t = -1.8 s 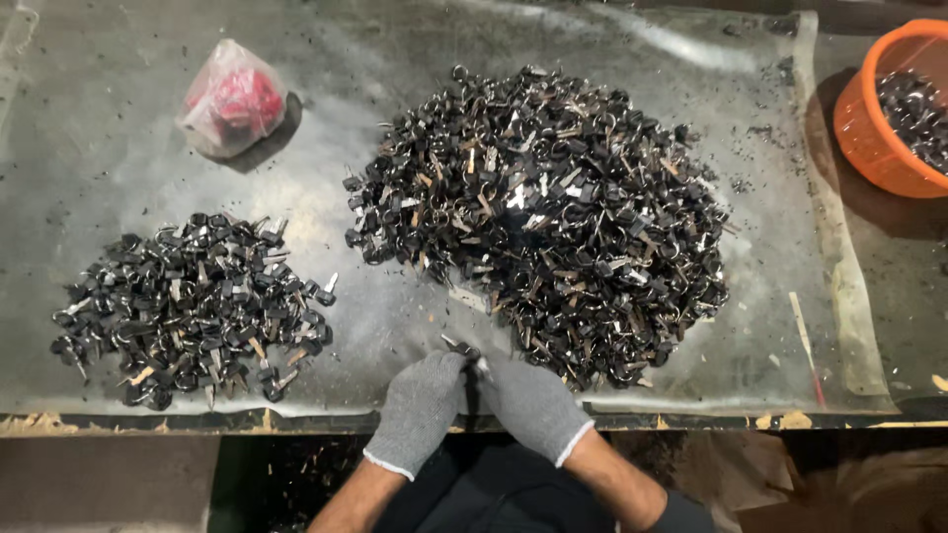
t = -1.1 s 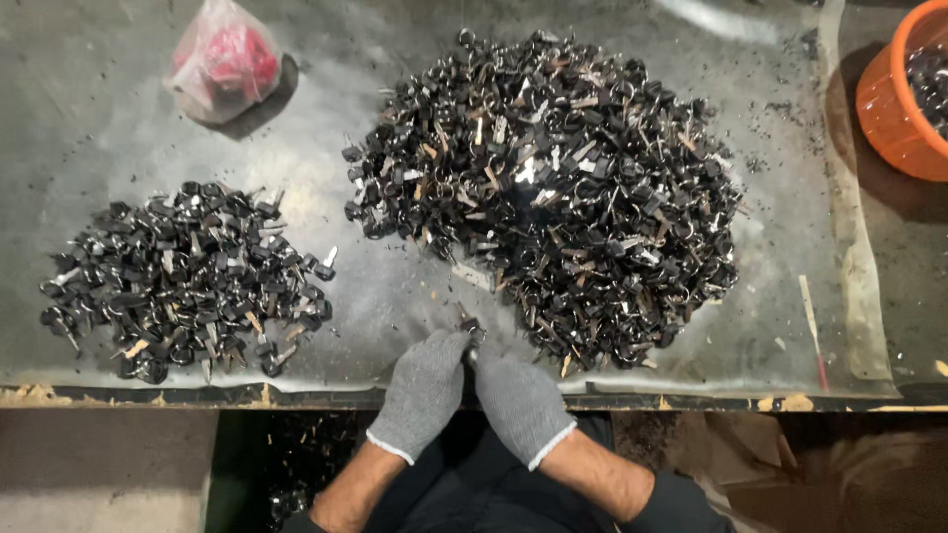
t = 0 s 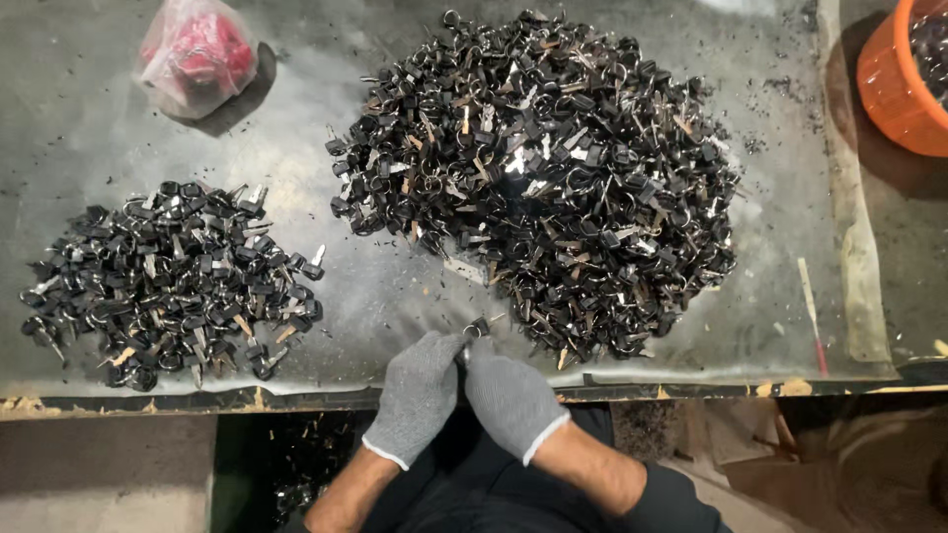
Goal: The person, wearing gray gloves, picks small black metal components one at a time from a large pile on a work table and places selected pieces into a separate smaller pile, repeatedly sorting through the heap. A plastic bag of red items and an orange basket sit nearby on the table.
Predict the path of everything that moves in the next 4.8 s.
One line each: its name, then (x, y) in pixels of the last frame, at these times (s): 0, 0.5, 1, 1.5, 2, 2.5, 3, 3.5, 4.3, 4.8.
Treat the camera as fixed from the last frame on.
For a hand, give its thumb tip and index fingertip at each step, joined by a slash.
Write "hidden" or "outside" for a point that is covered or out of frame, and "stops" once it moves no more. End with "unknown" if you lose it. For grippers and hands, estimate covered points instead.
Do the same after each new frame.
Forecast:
small metal hand tool: (467, 354) (480, 337) (477, 338) (478, 342) (489, 342) (501, 334) (476, 343) (485, 358) (485, 341) (485, 335)
black-headed keys on a ring: hidden hidden hidden (436, 246) (482, 331) (466, 324) (480, 324) (477, 325) (472, 321) (467, 322)
left hand: (449, 363)/(464, 342) (461, 355)/(465, 337) (437, 250)/(416, 234) (455, 256)/(439, 240) (475, 342)/(479, 328) (460, 351)/(459, 319) (456, 353)/(459, 343) (458, 352)/(456, 325) stops
right hand: (482, 366)/(489, 360) (490, 350)/(491, 342) (474, 354)/(492, 320) (467, 362)/(486, 335) (506, 366)/(504, 342) (507, 361)/(522, 351) (500, 364)/(508, 357) (492, 368)/(491, 344) (487, 352)/(500, 335) (481, 353)/(497, 340)

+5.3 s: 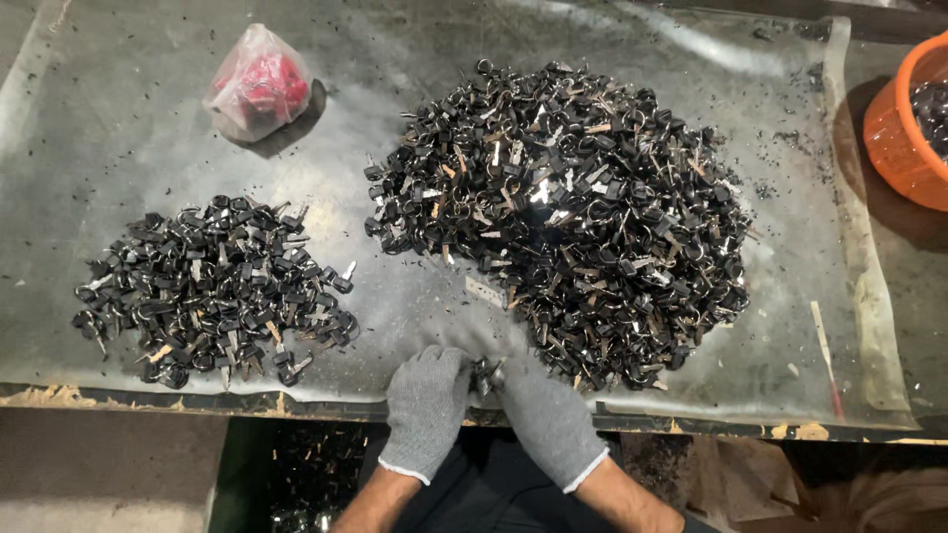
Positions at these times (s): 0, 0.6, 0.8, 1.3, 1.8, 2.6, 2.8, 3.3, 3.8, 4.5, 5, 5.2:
small metal hand tool: (496, 376) (493, 371) (485, 374) (492, 378) (488, 375) (501, 377) (488, 377) (476, 367) (474, 364) (471, 375) (478, 386) (478, 380)
black-headed keys on a ring: (483, 372) (471, 359) (475, 353) (473, 350) (485, 344) (468, 351) (467, 354) (466, 359) (470, 352) (472, 340) (475, 362) (478, 361)
left hand: (466, 377)/(460, 363) (462, 372)/(462, 343) (461, 377)/(477, 349) (466, 377)/(474, 349) (464, 379)/(478, 347) (471, 372)/(468, 335) (473, 369)/(460, 342) (462, 377)/(459, 369) (459, 373)/(459, 369) (454, 380)/(464, 353) (460, 385)/(448, 387) (465, 386)/(459, 387)
right hand: (511, 386)/(520, 372) (512, 389)/(512, 373) (500, 389)/(506, 368) (516, 389)/(513, 371) (484, 392)/(493, 354) (504, 399)/(492, 384) (489, 406)/(495, 379) (480, 385)/(486, 351) (486, 377)/(495, 365) (484, 387)/(491, 364) (496, 398)/(498, 388) (482, 399)/(492, 383)

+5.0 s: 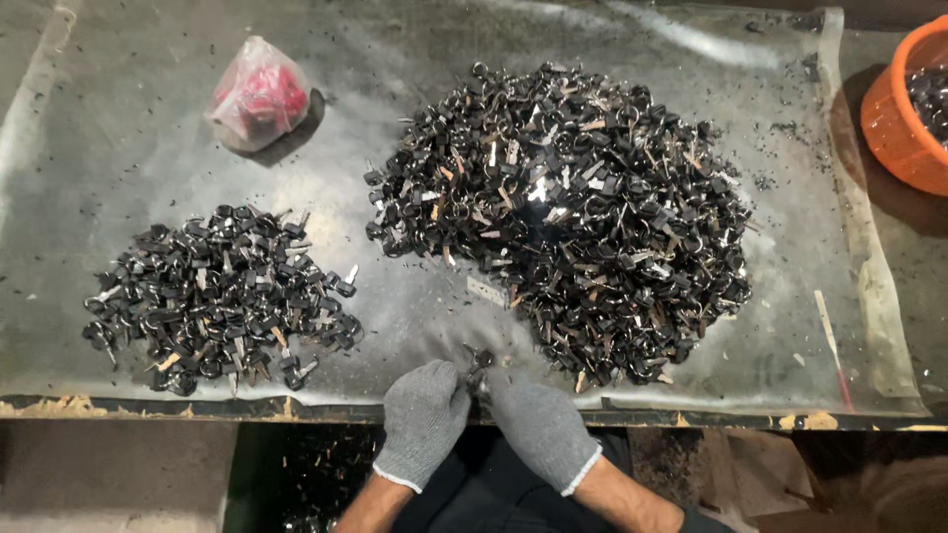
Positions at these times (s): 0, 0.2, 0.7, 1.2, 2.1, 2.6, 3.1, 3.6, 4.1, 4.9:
small metal hand tool: (483, 386) (483, 380) (499, 375) (503, 373) (511, 385) (506, 389) (505, 396) (502, 395) (503, 395) (554, 390)
black-headed keys on a ring: (478, 363) (482, 361) (346, 327) hidden hidden hidden hidden hidden hidden hidden
small pile of black keys: (219, 299) (219, 299) (219, 299) (194, 291) (207, 240) (247, 246) (193, 286) stops
large heap of black keys: (564, 213) (564, 213) (564, 213) (564, 213) (564, 213) (564, 213) (579, 214) (581, 219) stops
left hand: (464, 386)/(453, 388) (470, 387)/(464, 388) (375, 337)/(352, 322) (339, 268)/(317, 252) (314, 237)/(289, 209) (356, 230)/(328, 206) (459, 234)/(440, 218) (527, 262)/(509, 234) (494, 231)/(492, 241) (570, 247)/(574, 207)
right hand: (501, 397)/(503, 388) (486, 399)/(497, 383) (496, 390)/(507, 377) (498, 396)/(513, 357) (493, 402)/(522, 352) (494, 400)/(513, 370) (493, 401)/(508, 385) (490, 402)/(505, 377) (490, 402)/(504, 373) (544, 381)/(552, 384)

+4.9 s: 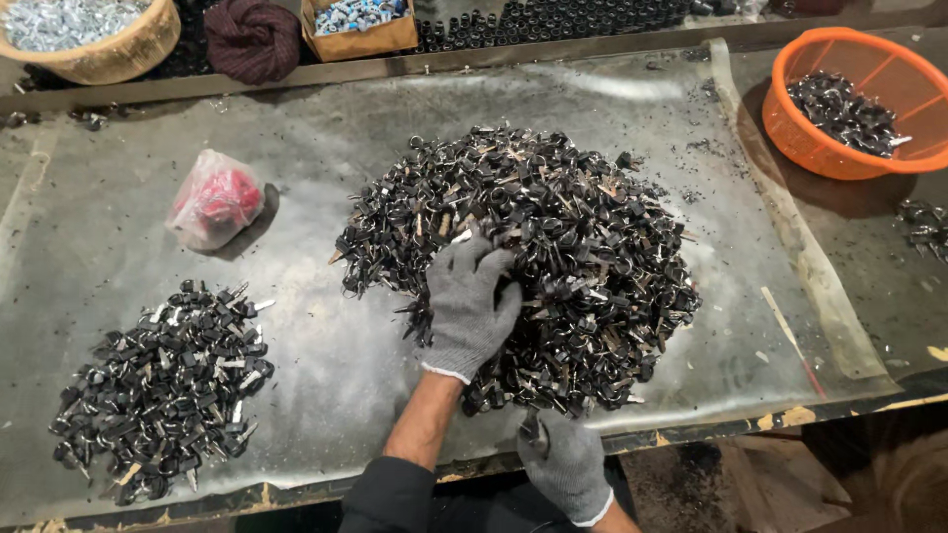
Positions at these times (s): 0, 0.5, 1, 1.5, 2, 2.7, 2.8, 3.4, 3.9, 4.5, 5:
small metal hand tool: (535, 431) (537, 434) (532, 444) (532, 444) (529, 452) (531, 445) (532, 446) (537, 439) (501, 456) (474, 397) (468, 434)
black-headed keys on a ring: hidden hidden hidden hidden hidden hidden hidden (433, 418) (457, 442) (458, 391) (451, 424)
left hand: (515, 289)/(509, 253) (438, 286)/(437, 285) (438, 254)/(427, 255) (503, 271)/(481, 250) (435, 260)/(410, 251) (421, 287)/(379, 276) (430, 289)/(383, 267) (450, 415)/(433, 387) (452, 453)/(460, 434) (438, 420)/(455, 399) (440, 437)/(430, 421)
right hand: (524, 424)/(533, 425) (522, 433)/(541, 414) (520, 438)/(532, 427) (518, 440)/(537, 423) (518, 444)/(529, 433) (518, 446)/(533, 428) (517, 446)/(532, 428) (524, 434)/(538, 417) (488, 465)/(484, 432) (481, 421)/(476, 386) (469, 459)/(481, 432)

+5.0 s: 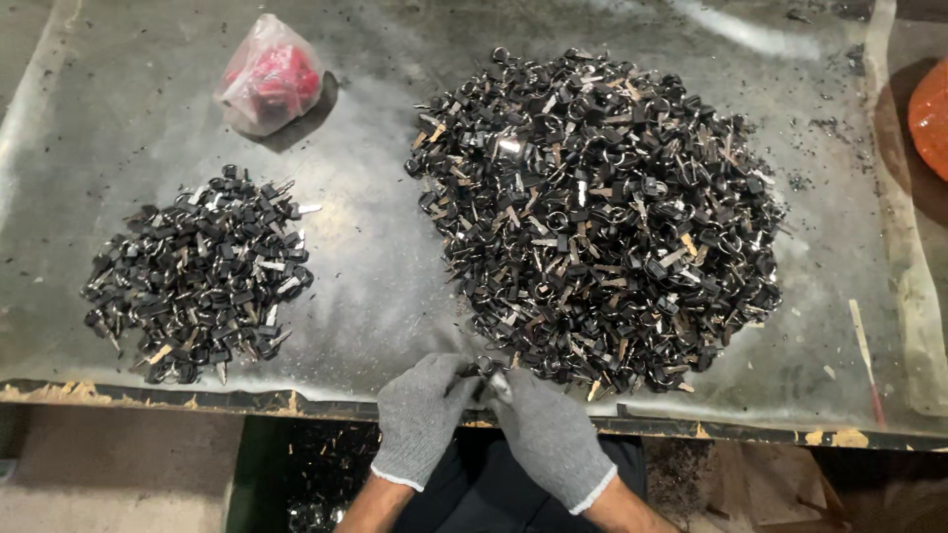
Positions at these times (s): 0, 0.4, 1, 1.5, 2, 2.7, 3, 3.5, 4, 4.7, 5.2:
small metal hand tool: (499, 383) (482, 379) (491, 376) (486, 371) (475, 373) (474, 380) (498, 367) (487, 390) (488, 393) (500, 364) (495, 376)
black-headed keys on a ring: (484, 370) (480, 365) (480, 367) (479, 361) (467, 364) (479, 363) (481, 364) (481, 375) (484, 375) (466, 358) (476, 349)
left hand: (472, 381)/(464, 363) (462, 385)/(463, 371) (468, 386)/(467, 370) (465, 385)/(465, 365) (457, 387)/(467, 354) (455, 387)/(476, 358) (465, 389)/(462, 368) (466, 401)/(460, 403) (468, 405)/(462, 402) (477, 387)/(462, 373) (467, 373)/(457, 357)
right hand: (497, 408)/(512, 384) (498, 390)/(506, 390) (493, 400)/(507, 380) (497, 385)/(506, 378) (479, 392)/(489, 373) (481, 395)/(494, 385) (490, 386)/(510, 375) (501, 403)/(509, 394) (499, 414)/(503, 399) (502, 391)/(520, 383) (488, 394)/(510, 380)

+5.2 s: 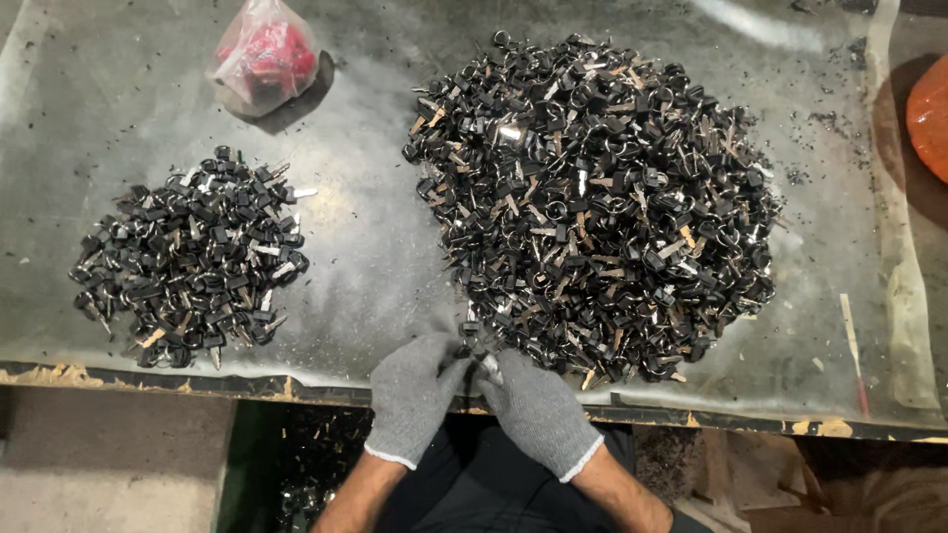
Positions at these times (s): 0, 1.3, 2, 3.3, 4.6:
black-headed keys on a ring: (472, 338) (476, 342) (469, 351) (421, 362) (318, 230)
left hand: (463, 362)/(453, 346) (461, 364)/(463, 356) (453, 363)/(459, 322) (435, 343)/(428, 347) (453, 364)/(458, 345)

